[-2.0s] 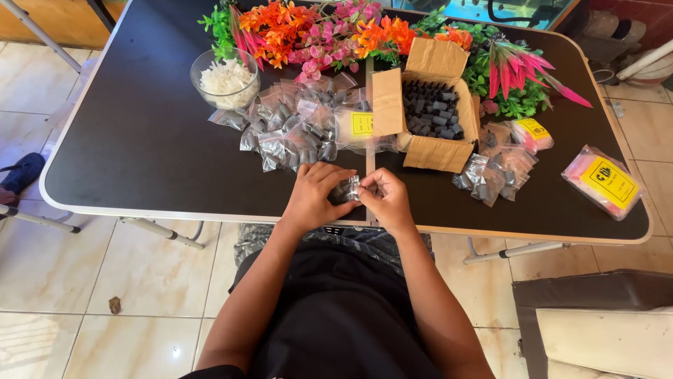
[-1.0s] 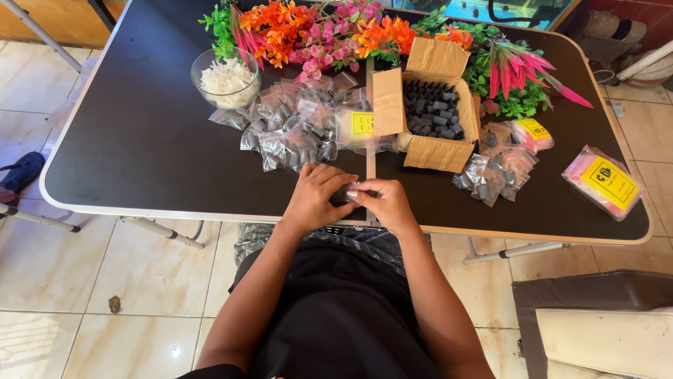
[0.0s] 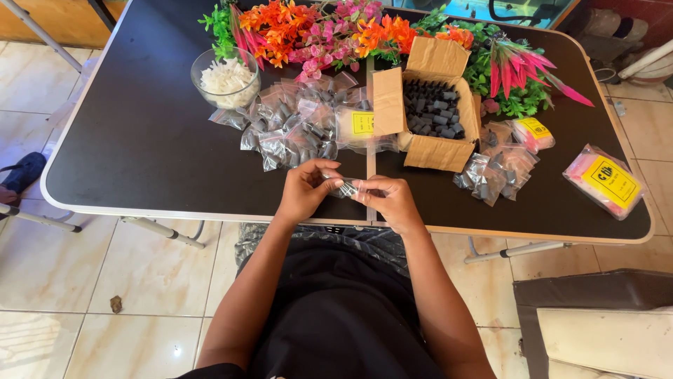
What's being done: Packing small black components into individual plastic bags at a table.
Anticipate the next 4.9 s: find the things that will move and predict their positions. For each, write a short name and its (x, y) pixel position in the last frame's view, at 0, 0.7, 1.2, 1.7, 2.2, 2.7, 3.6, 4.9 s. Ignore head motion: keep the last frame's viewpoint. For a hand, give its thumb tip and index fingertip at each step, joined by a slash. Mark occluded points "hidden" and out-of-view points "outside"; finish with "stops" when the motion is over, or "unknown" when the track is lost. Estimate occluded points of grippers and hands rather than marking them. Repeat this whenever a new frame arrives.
small black cylindrical component: hidden hidden hidden hidden hidden (420, 121) (380, 161) (354, 191)
left hand: (343, 184)/(338, 165) (334, 171)/(334, 164) (360, 210)/(360, 184) (359, 206)/(357, 180) (359, 204)/(355, 176) (361, 206)/(356, 176) (358, 200)/(352, 172) (356, 203)/(352, 180)
right hand: (351, 198)/(353, 184) (352, 196)/(354, 183) (353, 201)/(351, 188) (352, 193)/(350, 186) (432, 139)/(433, 137) (419, 122)/(423, 118) (380, 166)/(383, 159) (363, 190)/(361, 182)

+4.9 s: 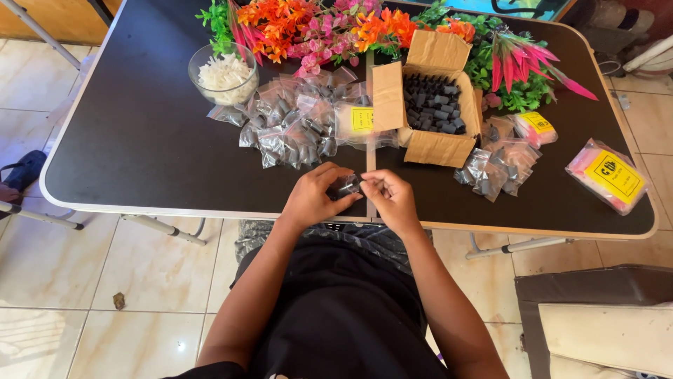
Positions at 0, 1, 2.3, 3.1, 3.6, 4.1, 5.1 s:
left hand: (356, 198)/(352, 174) (357, 209)/(354, 169) (352, 184)/(355, 183) (355, 187)/(356, 185) (352, 183)/(355, 182) stops

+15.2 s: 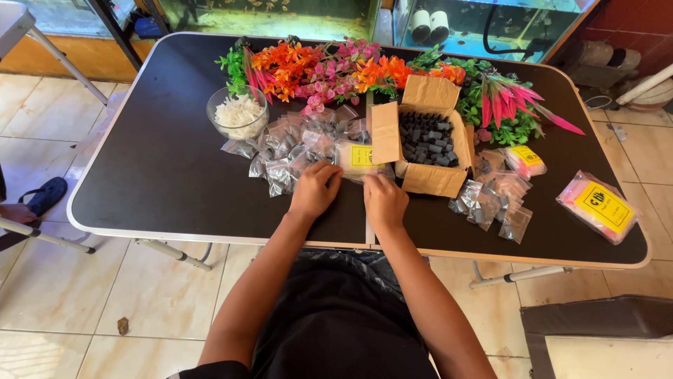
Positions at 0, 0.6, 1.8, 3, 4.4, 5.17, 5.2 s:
small clear zip bag: (360, 178) (357, 180) (353, 190) (350, 193) (346, 202) stops
left hand: (342, 174)/(342, 172) (343, 187)/(339, 183) (352, 203)/(352, 201) (352, 202)/(345, 206) (357, 210)/(354, 187) (360, 211)/(351, 180) (359, 211)/(350, 180)
right hand: (369, 177)/(366, 185) (371, 183)/(371, 174) (350, 201)/(354, 200) (360, 197)/(360, 189) (352, 203)/(349, 209) (422, 152)/(422, 147) (422, 154)/(420, 148)

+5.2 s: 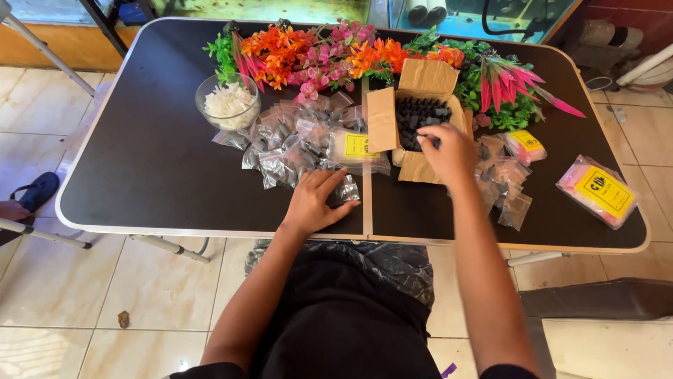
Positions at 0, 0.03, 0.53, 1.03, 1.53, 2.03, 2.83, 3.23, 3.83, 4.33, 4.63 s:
small clear zip bag: (345, 189) (345, 189) (344, 190) (346, 194) (346, 196) (341, 197) (336, 190) (343, 188) (344, 189) (349, 199) (348, 203)
small black cylindrical component: hidden hidden (412, 140) (364, 187) (357, 191) hidden hidden hidden hidden hidden hidden
left hand: (356, 202)/(346, 170) (355, 202)/(345, 170) (355, 203)/(345, 170) (358, 208)/(350, 177) (356, 209)/(350, 182) (353, 205)/(349, 184) (347, 211)/(343, 176) (345, 211)/(345, 177) (351, 211)/(354, 182) (349, 197)/(350, 194) (348, 198)/(352, 193)
right hand: (419, 140)/(419, 135) (420, 142)/(417, 136) (409, 146)/(407, 138) (368, 185)/(374, 172) (360, 190)/(367, 177) (354, 191)/(350, 187) (344, 202)/(345, 197) (357, 189)/(356, 191) (350, 195)/(350, 194) (344, 200)/(349, 194) (349, 198)/(352, 194)

